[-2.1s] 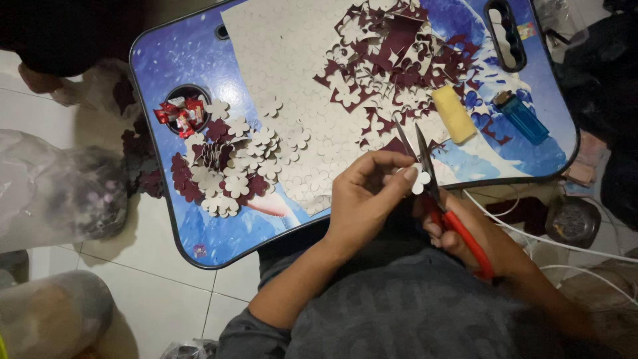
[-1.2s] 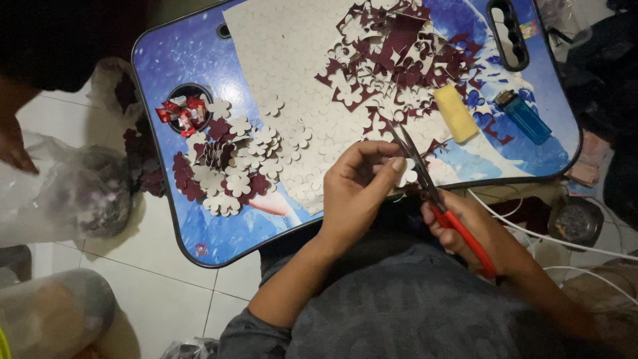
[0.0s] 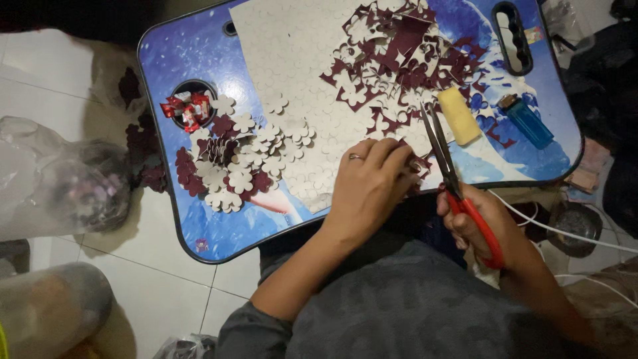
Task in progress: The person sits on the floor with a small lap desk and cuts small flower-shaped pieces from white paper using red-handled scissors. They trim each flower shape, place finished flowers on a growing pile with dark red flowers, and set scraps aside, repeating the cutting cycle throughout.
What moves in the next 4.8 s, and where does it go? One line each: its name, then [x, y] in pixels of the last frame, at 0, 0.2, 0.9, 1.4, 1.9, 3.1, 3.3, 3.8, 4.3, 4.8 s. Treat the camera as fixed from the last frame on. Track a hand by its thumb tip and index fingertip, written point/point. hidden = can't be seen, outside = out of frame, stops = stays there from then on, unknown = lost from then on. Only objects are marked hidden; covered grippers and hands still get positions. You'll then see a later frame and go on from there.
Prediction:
red-handled scissors: [456, 195] [457, 195] [438, 202] [435, 204] [437, 205] [437, 204] [437, 205] [436, 204] [438, 209] [442, 211]
white paper piece with flower outline: hidden hidden [380, 134] [378, 132] [395, 144] [406, 159] [404, 159] [404, 158] [401, 156] [412, 165]
left hand: [415, 174]/[408, 148] [409, 172]/[405, 143] [366, 143]/[363, 129] [380, 150]/[359, 114] [393, 160]/[378, 144] [406, 171]/[391, 160] [406, 171]/[391, 161] [406, 172]/[391, 159] [402, 172]/[384, 143] [414, 183]/[394, 147]
right hand: [458, 217]/[443, 215] [457, 216]/[444, 214] [430, 235]/[429, 218] [431, 232]/[417, 218] [438, 233]/[412, 212] [439, 234]/[416, 211] [445, 239]/[414, 214] [445, 240]/[413, 213] [448, 243]/[424, 226] [450, 244]/[414, 211]

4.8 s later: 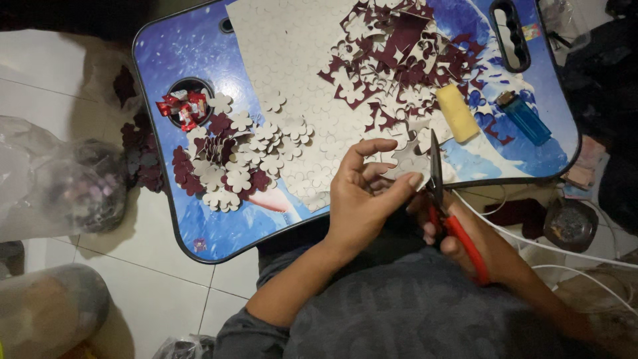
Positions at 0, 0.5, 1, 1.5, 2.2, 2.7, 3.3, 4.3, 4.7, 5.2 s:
white paper piece with flower outline: [411, 163] [407, 158] [401, 161] [400, 162] [415, 168] [419, 171] [411, 168] [405, 169] [398, 167] [396, 163]
left hand: [413, 180]/[392, 145] [407, 176]/[380, 129] [398, 171]/[369, 123] [393, 169]/[365, 122] [412, 178]/[399, 156] [422, 185]/[417, 179] [414, 173]/[406, 163] [405, 174]/[397, 152] [400, 168]/[391, 149] [398, 169]/[384, 141]
right hand: [449, 241]/[412, 208] [452, 237]/[422, 222] [452, 241]/[428, 222] [444, 248]/[435, 234] [459, 239]/[417, 218] [445, 238]/[422, 222] [444, 237]/[418, 217] [455, 238]/[425, 223] [447, 242]/[430, 228] [440, 237]/[430, 229]

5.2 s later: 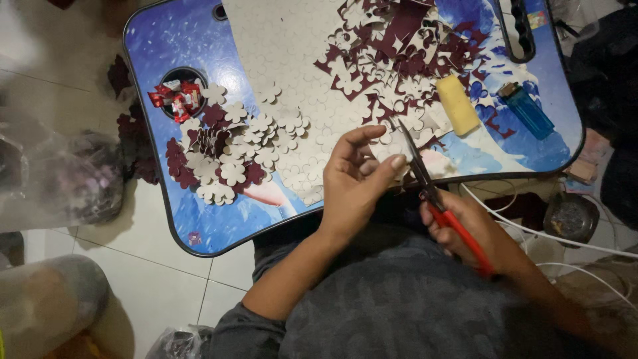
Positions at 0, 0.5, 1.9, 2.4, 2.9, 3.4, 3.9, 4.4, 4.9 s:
white paper piece with flower outline: [395, 157] [405, 166] [409, 163] [400, 165] [405, 165] [419, 162] [418, 163] [420, 174] [418, 176]
left hand: [396, 162]/[383, 133] [411, 177]/[397, 137] [407, 172]/[385, 124] [397, 168]/[368, 114] [399, 170]/[384, 134] [414, 173]/[408, 172] [414, 176]/[410, 179] [418, 175]/[413, 158] [417, 179]/[410, 153]
right hand: [438, 231]/[428, 223] [445, 236]/[419, 208] [449, 238]/[421, 208] [435, 241]/[429, 223] [435, 241]/[420, 216] [447, 230]/[415, 212] [439, 230]/[424, 215] [456, 237]/[416, 205] [454, 237]/[422, 216]

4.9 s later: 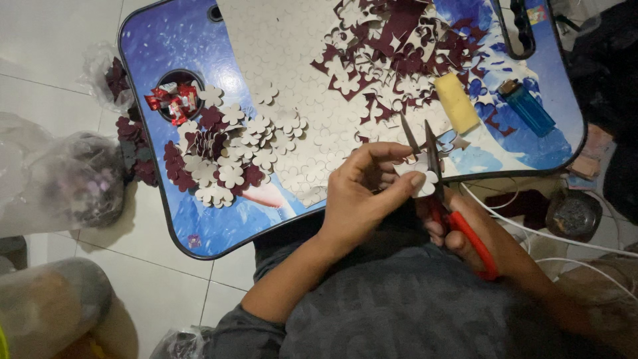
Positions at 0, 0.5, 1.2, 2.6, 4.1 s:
white paper piece with flower outline: [418, 176] [410, 171] [391, 167] [394, 163] [405, 164]
left hand: [417, 178]/[409, 152] [403, 170]/[393, 139] [384, 158]/[368, 124] [395, 167]/[372, 121] [402, 174]/[387, 139]
right hand: [455, 237]/[423, 215] [455, 234]/[425, 218] [442, 243]/[433, 229] [450, 240]/[428, 223] [446, 235]/[421, 218]

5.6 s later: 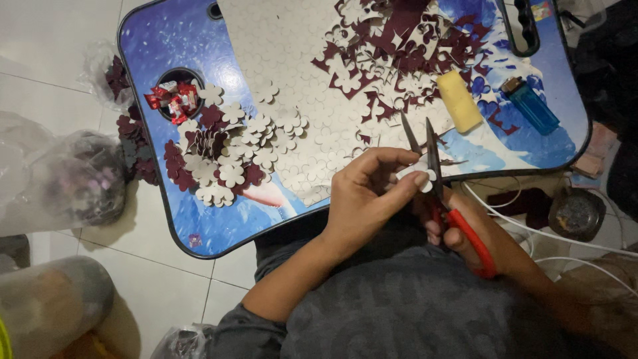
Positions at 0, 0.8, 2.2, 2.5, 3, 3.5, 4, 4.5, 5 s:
white paper piece with flower outline: [417, 177] [400, 166] [407, 160] [403, 158] [397, 155] [399, 156] [411, 159] [409, 164] [423, 163]
left hand: [418, 177]/[415, 159] [394, 161]/[389, 135] [408, 170]/[395, 140] [402, 168]/[390, 137] [393, 160]/[379, 129] [396, 160]/[377, 124] [401, 165]/[380, 125] [403, 167]/[387, 129] [415, 169]/[412, 168]
right hand: [458, 236]/[415, 206] [451, 235]/[430, 222] [446, 231]/[423, 214] [445, 231]/[428, 218] [443, 234]/[430, 222] [438, 236]/[425, 219] [441, 236]/[428, 218] [441, 240]/[424, 216] [458, 234]/[422, 213]

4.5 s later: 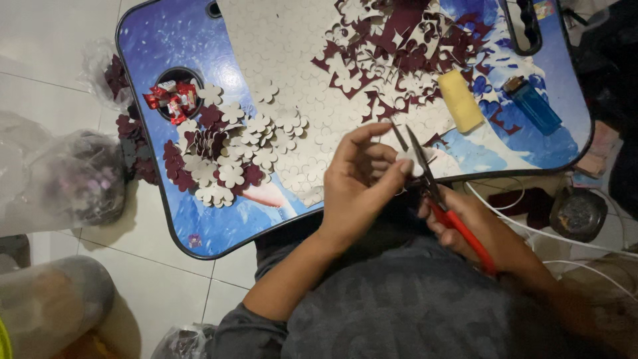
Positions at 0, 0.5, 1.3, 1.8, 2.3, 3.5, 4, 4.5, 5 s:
white paper piece with flower outline: [410, 164] [424, 162] [418, 165] [423, 175] [416, 172] [410, 164] [411, 164] [406, 163] [400, 159]
left hand: [403, 167]/[388, 129] [415, 169]/[413, 168] [412, 165]/[406, 152] [419, 176]/[412, 156] [406, 168]/[406, 153] [410, 168]/[400, 138] [410, 167]/[399, 140] [409, 168]/[395, 136] [399, 162]/[385, 127]
right hand: [442, 240]/[424, 216] [459, 234]/[422, 213] [444, 232]/[425, 216] [458, 238]/[425, 214] [451, 236]/[430, 218] [443, 235]/[423, 210] [443, 234]/[425, 209] [438, 230]/[427, 211] [438, 229]/[431, 219]

